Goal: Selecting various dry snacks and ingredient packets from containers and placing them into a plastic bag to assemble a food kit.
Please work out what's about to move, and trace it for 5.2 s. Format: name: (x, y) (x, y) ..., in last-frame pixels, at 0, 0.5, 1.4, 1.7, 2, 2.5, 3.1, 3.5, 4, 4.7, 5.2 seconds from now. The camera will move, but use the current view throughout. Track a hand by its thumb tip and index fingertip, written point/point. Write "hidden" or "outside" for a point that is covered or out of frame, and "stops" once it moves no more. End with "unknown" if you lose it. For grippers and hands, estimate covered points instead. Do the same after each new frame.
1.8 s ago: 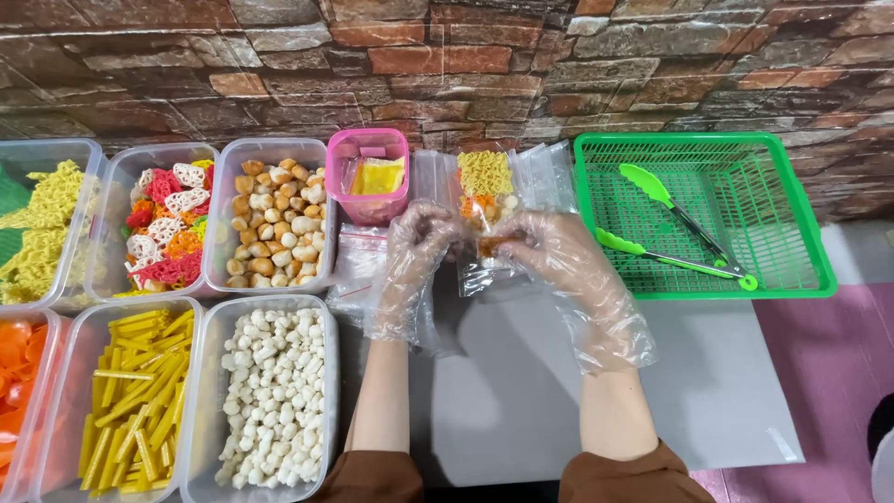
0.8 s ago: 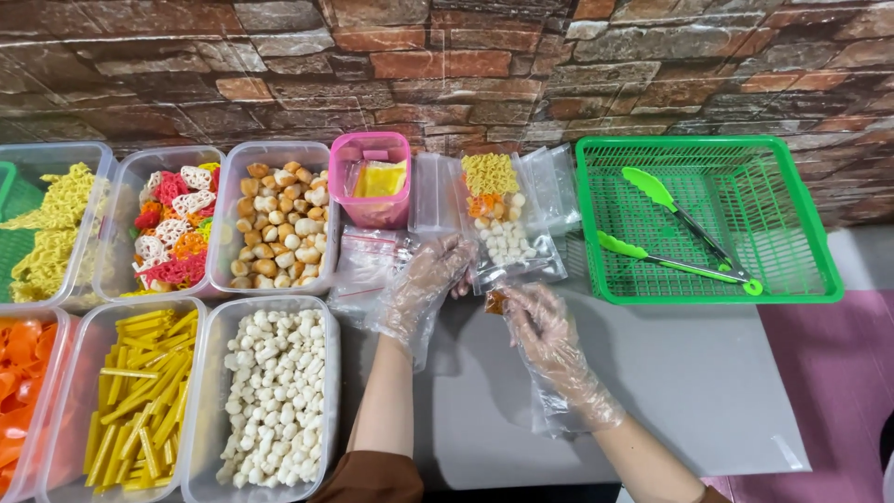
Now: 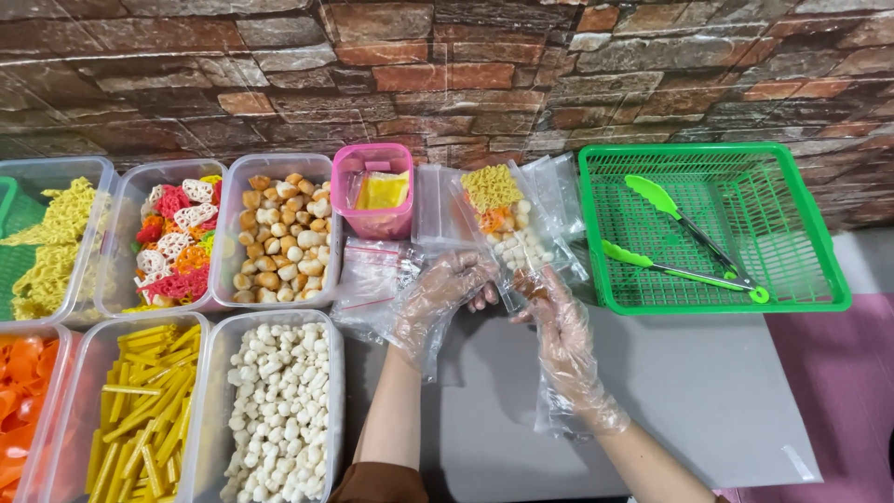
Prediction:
clear plastic bag of noodles and snacks: (511, 229) (512, 232) (507, 229) (508, 229) (506, 229) (505, 229) (483, 228) stops
small red-brown seasoning packet: (527, 285) (515, 286) (501, 262) (498, 255) (495, 253) (490, 251) (463, 257) stops
small bright yellow oil packet: (383, 191) (383, 191) (383, 191) (383, 191) (383, 191) (383, 191) (383, 191) (383, 191) (383, 191) (370, 177) (460, 233)
left hand: (494, 267)/(496, 279) (485, 267)/(487, 284) (485, 265)/(486, 283) (484, 266)/(487, 283) (481, 266)/(483, 281) (483, 265)/(481, 285) (439, 251)/(449, 276) (369, 237)/(366, 214) (360, 226)/(342, 202) (358, 229)/(345, 210) (425, 230)/(437, 240)
right hand: (543, 306)/(547, 270) (530, 302)/(539, 303) (515, 295)/(513, 287) (518, 311)/(522, 279) (524, 312)/(511, 293) (522, 313)/(511, 303) (529, 349)/(494, 337) (429, 241)/(395, 237) (382, 208)/(393, 186) (372, 168)/(374, 150) (474, 220)/(473, 204)

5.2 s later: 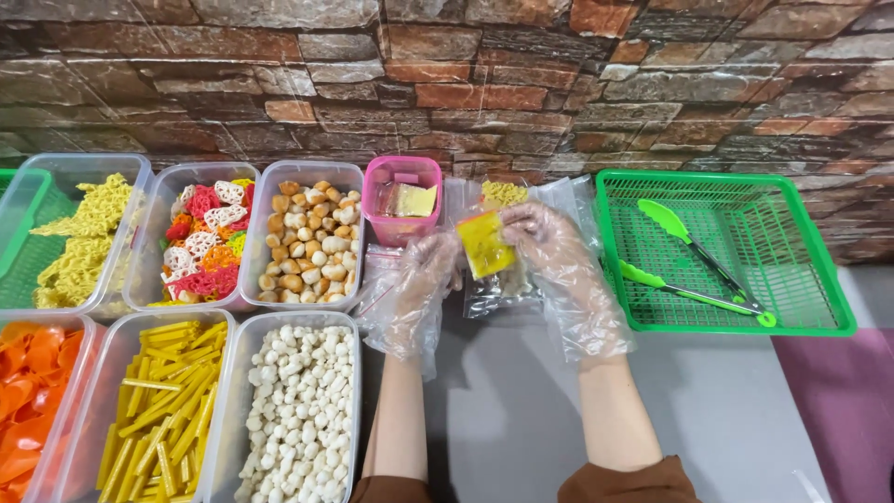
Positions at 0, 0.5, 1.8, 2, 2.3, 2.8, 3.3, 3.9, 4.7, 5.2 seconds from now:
small bright yellow oil packet: (485, 243) (484, 253) (525, 267) (531, 264) (534, 259) (507, 267) (519, 270) (520, 258) (512, 257) (518, 240)
left hand: (455, 237)/(465, 249) (467, 242)/(467, 244) (444, 249)/(443, 258) (439, 249)/(435, 250) (433, 250)/(445, 232) (488, 259)/(486, 249) (525, 246)/(504, 243) (525, 247)/(518, 231) (520, 250)/(514, 229) (516, 243)/(504, 223)
right hand: (502, 230)/(500, 215) (503, 249)/(504, 216) (551, 260)/(544, 241) (549, 256)/(548, 239) (549, 251)/(551, 237) (516, 249)/(514, 228) (527, 252)/(521, 242) (523, 252)/(521, 226) (521, 262)/(523, 245) (524, 251)/(527, 228)

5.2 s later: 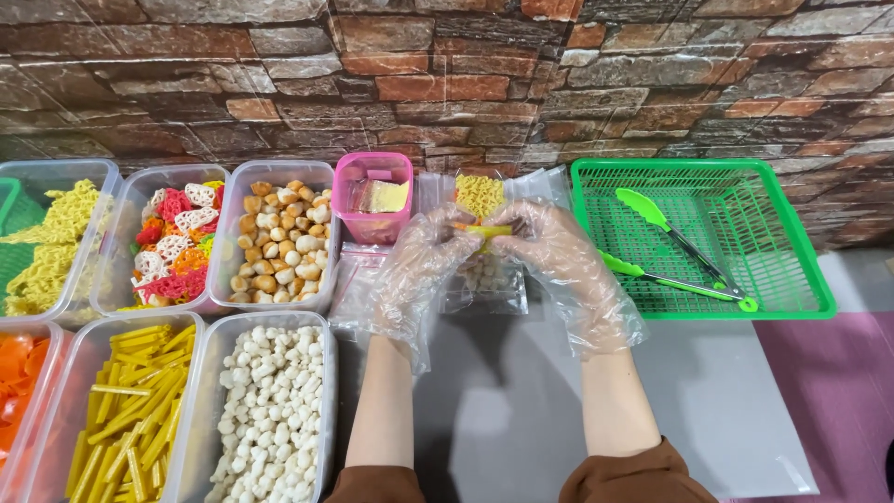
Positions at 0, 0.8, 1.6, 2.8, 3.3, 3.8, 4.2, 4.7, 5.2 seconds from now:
clear plastic bag of noodles and snacks: (483, 242) (483, 242) (483, 242) (503, 234) stops
small bright yellow oil packet: (487, 232) (495, 236) (462, 363) (525, 292) (488, 290) (494, 277) (487, 268) stops
left hand: (481, 234)/(470, 214) (501, 247)/(488, 221) (432, 251)/(424, 247) (476, 242)/(474, 251) (471, 244)/(468, 257) (468, 246)/(460, 260) (476, 247)/(467, 261) (474, 257)/(470, 268) (468, 250)/(466, 260)
right hand: (490, 242)/(494, 219) (488, 259)/(483, 222) (467, 371)/(463, 365) (520, 299)/(520, 263) (505, 302)/(507, 290) (509, 303)/(517, 296) (508, 303)/(505, 286) (505, 291)/(508, 270) (502, 308)/(494, 270)

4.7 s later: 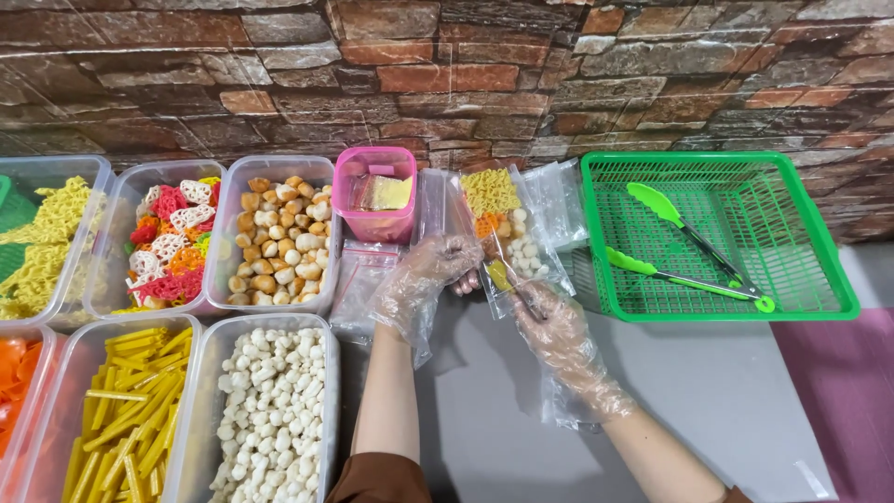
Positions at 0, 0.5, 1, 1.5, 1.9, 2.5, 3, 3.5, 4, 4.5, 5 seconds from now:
small bright yellow oil packet: (499, 275) (492, 271) (498, 273) (500, 272) (501, 256) (493, 269) (493, 269) (493, 269) (493, 269) (493, 269) hidden
small pale yellow powder packet: hidden hidden hidden hidden hidden (432, 300) (432, 300) (432, 300) (432, 300) (440, 309) (537, 316)
left hand: (481, 257)/(476, 268) (474, 250)/(472, 260) (471, 255)/(472, 265) (472, 254)/(473, 264) (475, 252)/(474, 266) (436, 270)/(437, 271) (375, 283)/(391, 274) (405, 276)/(394, 268) (440, 280)/(430, 273) (425, 297)/(423, 287) (527, 306)/(506, 294)
right hand: (513, 293)/(516, 271) (510, 310)/(501, 270) (517, 296)/(515, 270) (510, 303)/(508, 288) (504, 312)/(509, 298) (509, 310)/(506, 294) (525, 318)/(522, 309) (497, 346)/(501, 346) (488, 354)/(493, 358) (491, 352)/(491, 346) (526, 323)/(536, 288)

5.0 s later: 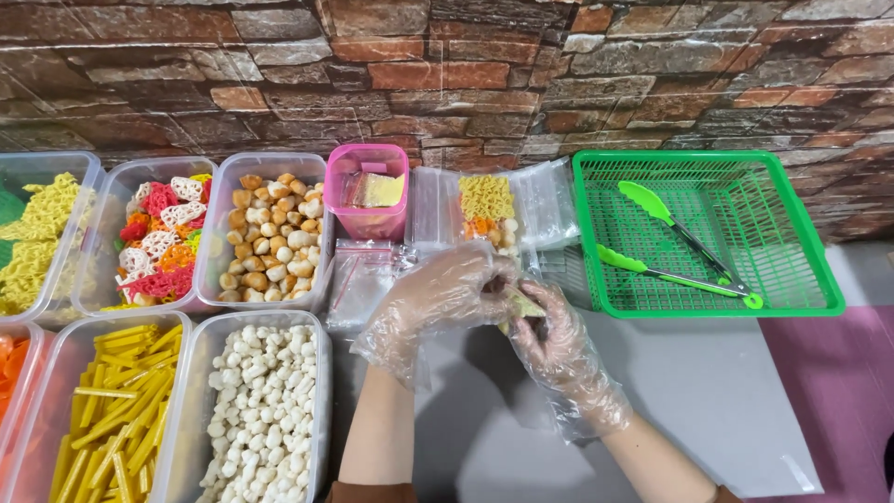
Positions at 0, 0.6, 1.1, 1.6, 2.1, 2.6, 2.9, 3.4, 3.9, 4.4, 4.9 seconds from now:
small pale yellow powder packet: (521, 306) (508, 307) (497, 312) (484, 307) (497, 286) (506, 302) (509, 300) (524, 257) (527, 287) (532, 297) (522, 296)
left hand: (517, 301)/(497, 290) (491, 293)/(483, 275) (536, 294)/(499, 296) (475, 267)/(474, 267) (471, 257)/(480, 260) (507, 278)/(519, 260) (522, 278)/(521, 261) (499, 244)/(504, 227) (522, 264)/(515, 247) (526, 282)/(520, 262) (516, 277)/(518, 274)
right hand: (517, 318)/(527, 283) (530, 295)/(527, 279) (527, 303)/(513, 294) (508, 314)/(511, 271) (514, 307)/(525, 259) (524, 295)/(521, 282) (526, 290)/(528, 277) (528, 291)/(538, 279) (535, 284)/(539, 276) stops

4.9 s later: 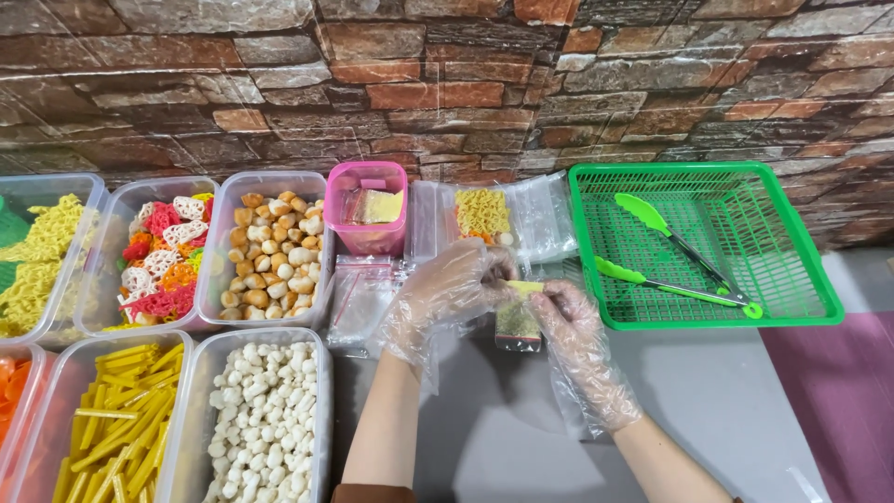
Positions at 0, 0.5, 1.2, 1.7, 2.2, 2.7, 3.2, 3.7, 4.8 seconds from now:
small pale yellow powder packet: (520, 312) (522, 304) (515, 300) (517, 292) (520, 289) (519, 286) (514, 293) (510, 293) (486, 340)
left hand: (515, 291)/(517, 287) (518, 295)/(507, 278) (506, 280)/(512, 263) (530, 298)/(515, 267) (521, 293)/(514, 274) (513, 286)/(516, 274) (492, 270)/(504, 261) (506, 292)/(505, 264) (425, 286)/(419, 286)
right hand: (539, 293)/(541, 292) (545, 293)/(549, 288) (525, 294)/(529, 284) (547, 290)/(540, 269) (521, 309)/(533, 279) (523, 304)/(535, 281) (532, 306)/(528, 300) (525, 307)/(528, 279) (497, 344)/(476, 331)

